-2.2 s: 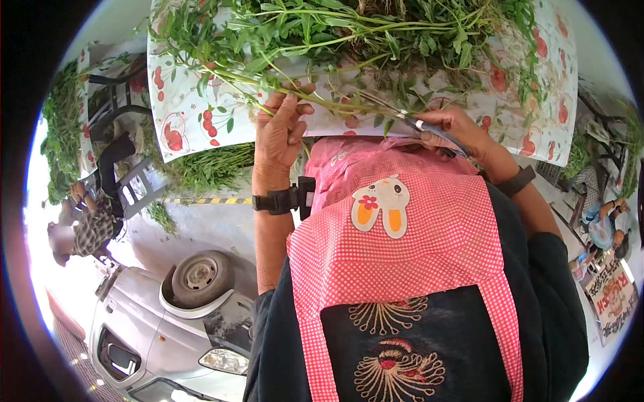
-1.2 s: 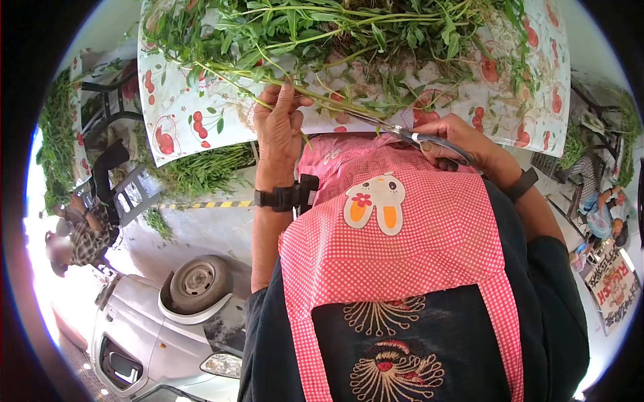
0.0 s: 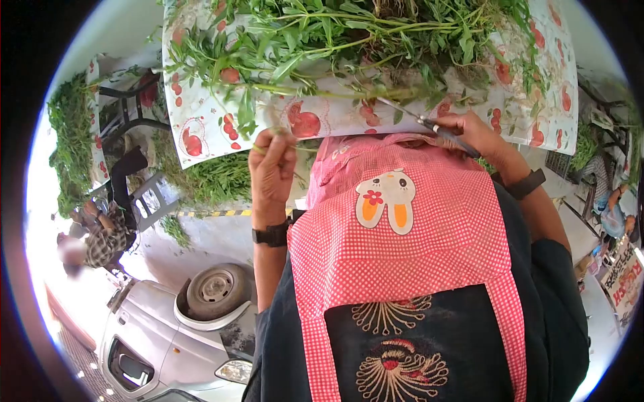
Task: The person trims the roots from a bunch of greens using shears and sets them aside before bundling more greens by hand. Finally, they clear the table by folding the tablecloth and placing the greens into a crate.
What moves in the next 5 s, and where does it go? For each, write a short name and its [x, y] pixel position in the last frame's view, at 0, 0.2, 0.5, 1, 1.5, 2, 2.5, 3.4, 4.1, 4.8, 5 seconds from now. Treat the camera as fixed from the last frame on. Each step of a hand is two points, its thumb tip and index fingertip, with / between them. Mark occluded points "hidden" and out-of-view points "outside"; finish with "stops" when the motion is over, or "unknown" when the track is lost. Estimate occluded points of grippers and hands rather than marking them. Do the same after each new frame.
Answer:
metal shears with black handles: [431, 125] [430, 131] [428, 146] [397, 135] [368, 126] [376, 121] [373, 121] [436, 122] [454, 152] [436, 139] [439, 147]
bunch of leafy green stems: [277, 89] [277, 89] [272, 93] [261, 93] [247, 80] [252, 73] [229, 82] [230, 102] [246, 72] [223, 86] [229, 82]
left hand: [280, 135]/[281, 136] [245, 133]/[257, 147] [273, 94]/[291, 95] [282, 103]/[291, 86] [273, 85]/[280, 79] [282, 81]/[287, 76] [261, 99]/[248, 92] [258, 134]/[263, 121] [275, 67]/[277, 71] [233, 78]/[240, 77] [228, 80]/[237, 75]
right hand: [436, 140]/[428, 125] [432, 151]/[427, 134] [430, 166]/[426, 145] [406, 168]/[407, 126] [380, 148]/[377, 118] [382, 139]/[370, 114] [380, 141]/[369, 120] [442, 142]/[434, 121] [457, 170]/[447, 159] [434, 169]/[437, 132] [441, 175]/[439, 140]

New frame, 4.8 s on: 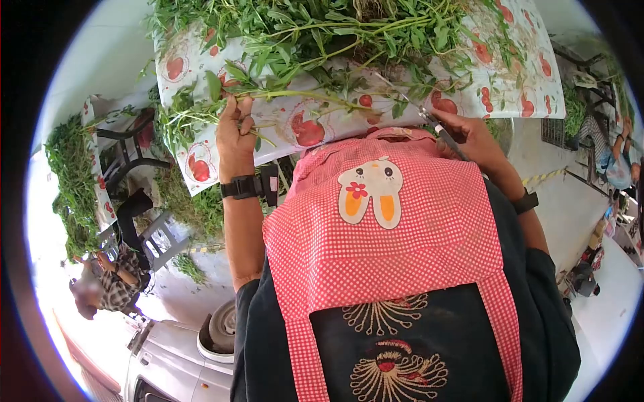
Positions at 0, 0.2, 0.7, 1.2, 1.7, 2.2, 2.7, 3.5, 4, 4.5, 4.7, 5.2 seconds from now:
metal shears with black handles: [429, 119] [434, 127] [417, 124] [412, 125] [411, 122] [429, 119] [430, 120] [413, 92] [388, 126] [390, 102] [400, 107] [380, 93]
bunch of leafy green stems: [219, 107] [225, 102] [225, 103] [243, 104] [268, 103] [273, 108] [274, 109] [225, 131] [242, 119] [253, 108] [262, 104] [264, 100]
left hand: [228, 98]/[235, 96] [224, 100]/[231, 95] [224, 102]/[232, 98] [275, 89]/[296, 89] [327, 103]/[332, 104] [327, 109]/[331, 105] [333, 109]/[336, 107] [250, 139]/[268, 132] [282, 104]/[284, 112] [267, 117]/[278, 117] [289, 119]/[302, 112] [270, 120]/[303, 105]
right hand: [434, 147]/[429, 113] [442, 152]/[432, 120] [426, 146]/[411, 119] [418, 148]/[405, 113] [418, 149]/[405, 115] [443, 138]/[422, 121] [446, 125]/[450, 140] [421, 109]/[412, 92] [411, 146]/[399, 120] [405, 122]/[386, 94] [412, 126]/[394, 99] [382, 114]/[370, 92]

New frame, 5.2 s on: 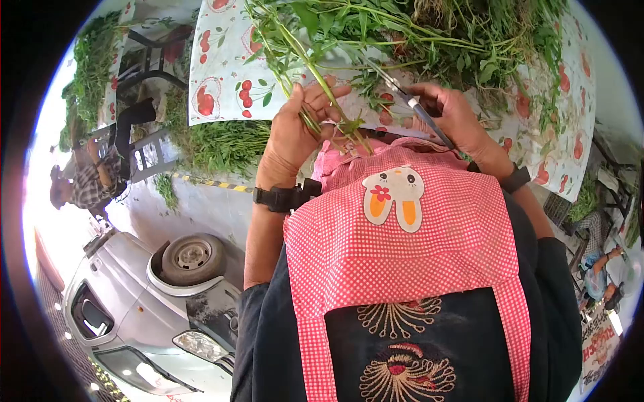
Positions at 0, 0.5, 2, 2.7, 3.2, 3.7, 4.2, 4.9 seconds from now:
metal shears with black handles: [413, 103] [400, 90] [410, 88] stops
bunch of leafy green stems: [300, 62] [284, 61] [316, 55] [298, 47] [279, 69] [260, 66] [284, 54] [320, 51]
left hand: [297, 83]/[335, 81] [275, 80]/[315, 71] [286, 64]/[322, 62] [316, 74]/[339, 80] [323, 88]/[346, 97] [317, 94]/[337, 102] [353, 132]/[362, 132] [275, 108]/[333, 108]
right hand: [406, 123]/[403, 97] [422, 112]/[417, 90] [343, 92]/[340, 97] [349, 105]/[347, 113] [334, 72]/[327, 81] [336, 122]/[327, 110] [271, 101]/[257, 93] [303, 55]/[297, 80]

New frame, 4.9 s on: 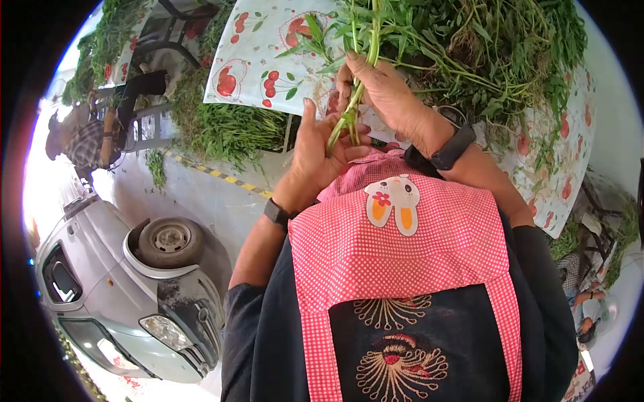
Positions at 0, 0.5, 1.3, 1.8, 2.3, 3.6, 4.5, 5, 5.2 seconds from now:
metal shears with black handles: [445, 115] [445, 115] [445, 115] [445, 115] [445, 115] [439, 104] [249, 44] [274, 30] [327, 15]
bunch of leafy green stems: [364, 58] [340, 46] [340, 61] [338, 59] [332, 27] [270, 33] [296, 56] [286, 56] [287, 52]
left hand: [306, 101]/[360, 114] [347, 139]/[354, 138] [326, 114]/[333, 111] [323, 146]/[328, 138] [317, 124]/[307, 98] [255, 101]/[254, 119] [262, 118]/[262, 134] [253, 123]/[252, 140] [255, 123]/[251, 137]
right hand: [352, 58]/[338, 79] [327, 83]/[318, 104] [323, 84]/[299, 104] [335, 62]/[309, 80] [295, 85]/[290, 100] [468, 142]/[464, 112] [343, 83]/[338, 92] [377, 40]/[351, 72] [410, 29]/[375, 55]

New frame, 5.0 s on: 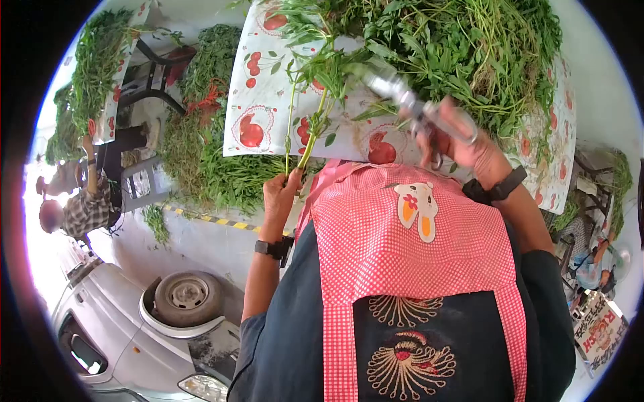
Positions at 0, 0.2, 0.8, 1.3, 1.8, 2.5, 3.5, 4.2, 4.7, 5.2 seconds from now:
metal shears with black handles: [418, 107] [444, 92] [380, 115] [382, 112] [381, 113] [455, 150] [482, 158] [511, 168] stops
bunch of leafy green stems: [314, 98] [313, 94] [314, 94] [314, 101] [323, 102] [325, 69] [318, 50] [347, 98] [398, 103] [404, 111]
left hand: [296, 174]/[296, 190] [297, 173]/[293, 187] [304, 174]/[302, 183] [301, 179]/[296, 187] [306, 190]/[295, 195] [283, 168]/[296, 182] [327, 85]/[318, 86] [361, 119]/[366, 119] [407, 121]/[413, 123] [415, 150]/[417, 147]
right hand: [446, 98]/[414, 122] [465, 85]/[426, 102] [380, 119]/[384, 139] [380, 115]/[400, 138] [370, 127]/[372, 139] [455, 170]/[452, 148] [475, 159]/[478, 141] [443, 109]/[433, 111] [432, 110]/[420, 117] [418, 129]/[408, 122]

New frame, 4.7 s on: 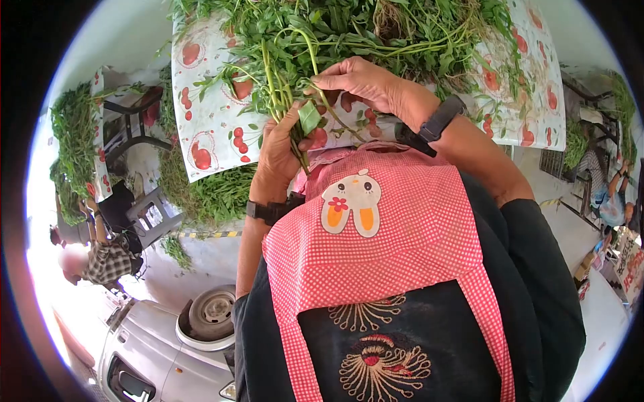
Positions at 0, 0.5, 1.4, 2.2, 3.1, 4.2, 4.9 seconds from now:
metal shears with black handles: [394, 123] [394, 123] [394, 123] [394, 123] [394, 123] [429, 127] [485, 112]
bunch of leafy green stems: [277, 92] [288, 96] [272, 102] [250, 119] [207, 123] [250, 61] [246, 84]
long leafy plant with roots: hidden hidden hidden [391, 42] [274, 65] [322, 67] [331, 74]
left hand: [295, 104]/[309, 103] [318, 129]/[324, 124] [287, 149]/[296, 162] [271, 132]/[288, 135] [230, 134]/[241, 136] [302, 58]/[291, 64] [281, 79]/[288, 83]
right hand: [315, 83]/[313, 93] [309, 108]/[303, 103] [309, 69]/[302, 40] [478, 55]/[473, 41] [334, 54]/[333, 37] [445, 143]/[439, 123] [504, 118]/[466, 105]

